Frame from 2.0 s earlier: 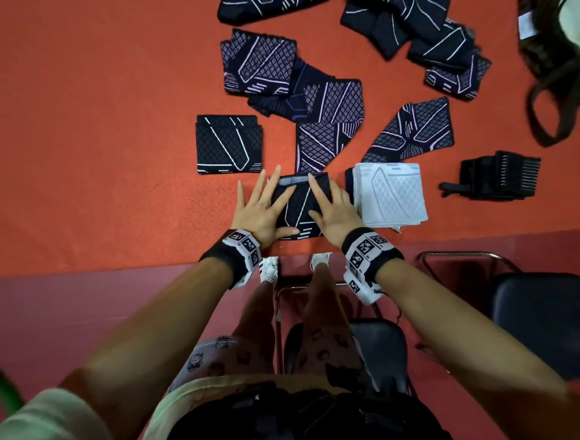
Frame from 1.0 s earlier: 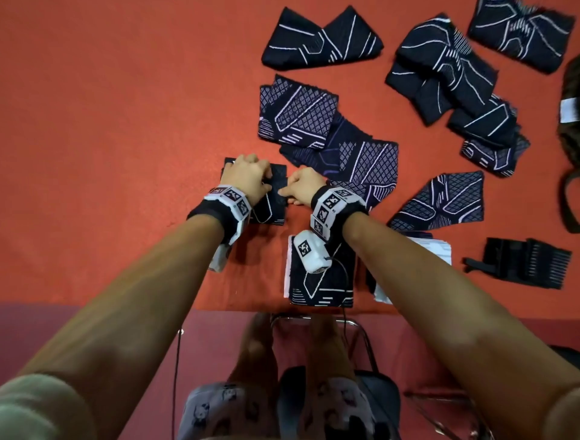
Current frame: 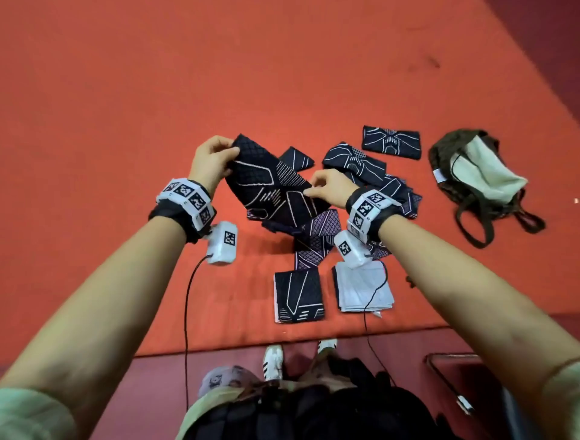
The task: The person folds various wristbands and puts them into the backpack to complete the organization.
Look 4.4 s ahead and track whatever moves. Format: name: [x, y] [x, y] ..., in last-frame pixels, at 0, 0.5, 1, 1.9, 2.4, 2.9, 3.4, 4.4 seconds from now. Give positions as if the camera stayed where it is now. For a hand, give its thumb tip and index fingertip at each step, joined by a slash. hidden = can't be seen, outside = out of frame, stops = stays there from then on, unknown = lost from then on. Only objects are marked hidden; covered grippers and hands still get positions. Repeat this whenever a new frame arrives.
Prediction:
black wristband with white lines: [274, 188] [302, 207] [303, 218] [310, 227] [312, 218] [308, 255] [299, 302] [300, 296]
left hand: [237, 153]/[236, 151] [281, 218]/[270, 198] [284, 199]/[280, 200] [294, 216]/[289, 212] [288, 223]/[281, 202] [297, 258]/[295, 247] [284, 295]/[283, 296] [298, 307]/[293, 274]
right hand: [303, 192]/[311, 192] [313, 194]/[313, 193] [328, 196]/[329, 204] [328, 215]/[334, 211] [330, 240]/[333, 232] [326, 235]/[328, 227] [312, 282]/[312, 277] [306, 310]/[308, 276]

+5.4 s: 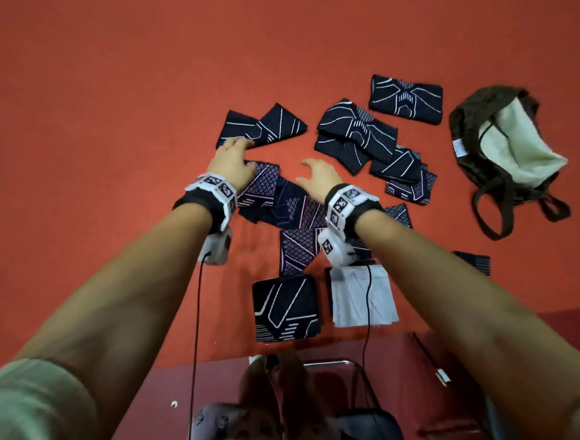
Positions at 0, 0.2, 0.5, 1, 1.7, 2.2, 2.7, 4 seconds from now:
black wristband with white lines: [262, 129] [262, 129] [262, 129] [262, 141] [291, 171] [280, 230] [300, 218] [296, 275]
left hand: [251, 163]/[251, 143] [253, 151]/[247, 132] [251, 148]/[241, 125] [246, 149]/[249, 147] [270, 157]/[270, 164] [258, 210]/[262, 208] [259, 224]/[270, 218] [298, 280]/[297, 259]
right hand: [299, 177]/[304, 161] [298, 154]/[305, 137] [291, 140]/[302, 121] [289, 149]/[288, 143] [337, 116]/[325, 133] [317, 230]/[321, 232] [344, 222]/[330, 203] [338, 247]/[326, 239]

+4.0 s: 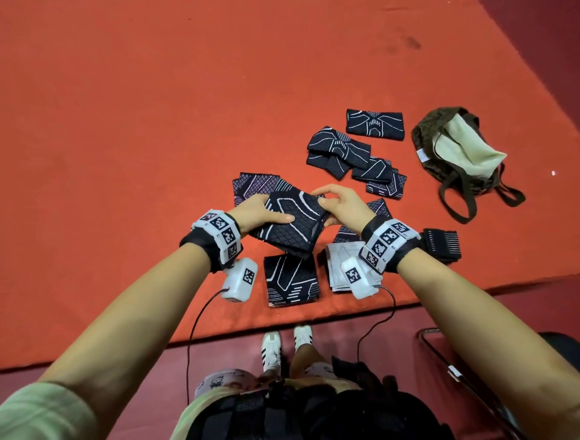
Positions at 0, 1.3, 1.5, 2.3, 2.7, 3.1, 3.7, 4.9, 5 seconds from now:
black wristband with white lines: [293, 221] [291, 276] [291, 276] [296, 277] [291, 279] stops
black wristband with white lines: [340, 146] [340, 146] [340, 146] [340, 146] [340, 146] [340, 146] [340, 146] [336, 169] [329, 171]
left hand: [293, 218]/[292, 209] [277, 273]/[272, 265] [280, 273]/[274, 266] [289, 286]/[291, 261] [317, 207]/[319, 197] [344, 158]/[344, 149] [337, 171]/[339, 158] [330, 146]/[334, 145] [321, 146]/[324, 144]
right hand: [319, 199]/[311, 197] [302, 263]/[302, 260] [301, 264]/[302, 263] [302, 280]/[302, 255] [336, 222]/[336, 213] [375, 171]/[374, 164] [366, 168]/[361, 164] [365, 138]/[368, 151] [365, 141]/[368, 153]

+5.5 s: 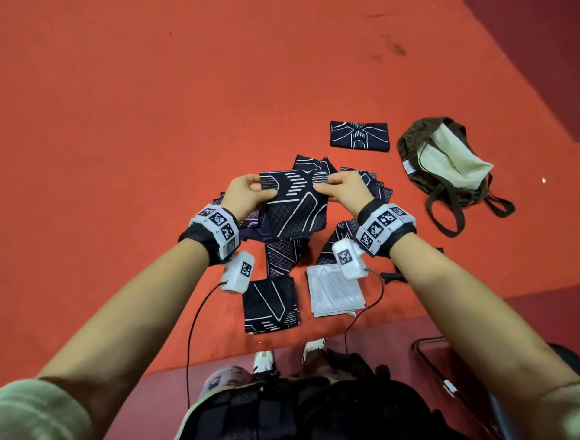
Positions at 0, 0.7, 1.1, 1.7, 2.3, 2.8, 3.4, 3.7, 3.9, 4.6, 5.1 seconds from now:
black wristband with white lines: [294, 203] [292, 198] [294, 209] [282, 221] [280, 202] [266, 269] [272, 304] [271, 304] [270, 304] [274, 308] [274, 308]
left hand: [276, 194]/[273, 185] [265, 178]/[255, 186] [263, 191]/[251, 189] [277, 211]/[268, 217] [265, 205]/[273, 212] [252, 267]/[251, 256] [253, 303]/[255, 274] [252, 306]/[262, 283] [263, 320]/[259, 285] [309, 207]/[306, 189] [315, 188]/[306, 188]
right hand: [312, 187]/[328, 194] [306, 179]/[321, 181] [313, 186]/[318, 179] [305, 184]/[310, 195] [296, 208]/[287, 185] [279, 263]/[274, 245] [281, 293]/[277, 268] [279, 302]/[275, 286] [278, 310]/[276, 286] [335, 223]/[341, 210] [340, 175]/[342, 166]

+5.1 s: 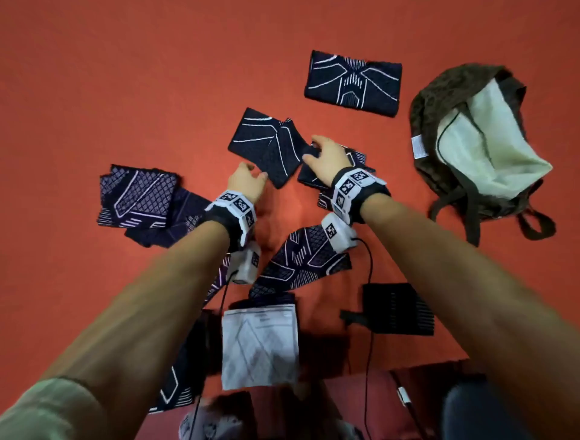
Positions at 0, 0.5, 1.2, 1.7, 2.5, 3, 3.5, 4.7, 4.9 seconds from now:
black wristband with white lines: [269, 145] [267, 150] [216, 204] [94, 279] [27, 352] [59, 332] [64, 379] [81, 332] [82, 298]
left hand: [264, 171]/[253, 167] [267, 177]/[260, 183] [177, 211]/[165, 195] [54, 248]/[91, 258] outside outside [22, 343]/[55, 327] [52, 313]/outside [36, 326]/[5, 324]
right hand: [305, 156]/[314, 138] [291, 153]/[294, 150] [268, 168]/[263, 170] [123, 268]/[93, 221] [58, 309]/[60, 323] [67, 351]/[70, 322] [60, 346]/[71, 369] [139, 289]/[145, 306] [110, 313]/[157, 302]

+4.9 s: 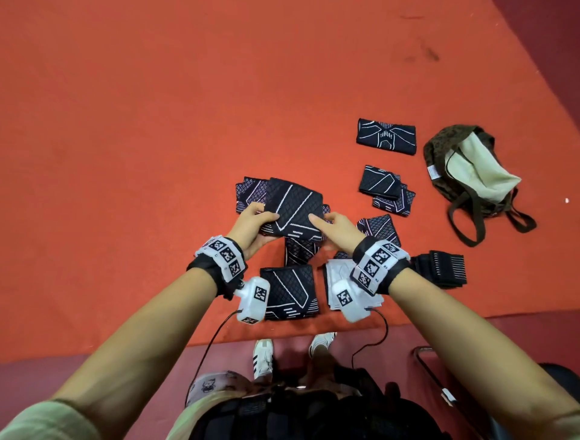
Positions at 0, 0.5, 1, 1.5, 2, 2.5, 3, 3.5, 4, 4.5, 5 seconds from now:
black wristband with white lines: [293, 210] [289, 267] [289, 267] [285, 289] [289, 289] [290, 289] [290, 280] stops
black wristband with white lines: [381, 182] [381, 182] [381, 182] [381, 182] [381, 182] [381, 182] [381, 182] [381, 182] [381, 182] [378, 179] [391, 168]
left hand: [278, 217]/[272, 210] [272, 256]/[277, 260] [286, 264]/[294, 257] [271, 281]/[268, 266] [271, 279]/[270, 258] [288, 303]/[288, 265] [314, 257]/[315, 225] [381, 185]/[379, 168] [381, 194]/[378, 186] [381, 193]/[379, 188] [384, 169]/[381, 167]
right hand: [308, 215]/[316, 224] [301, 254]/[301, 252] [295, 268]/[292, 262] [296, 282]/[299, 284] [305, 277]/[313, 279] [295, 297]/[299, 269] [319, 265]/[322, 248] [407, 198]/[407, 192] [393, 198]/[391, 191] [391, 195]/[387, 194] [395, 169]/[392, 163]

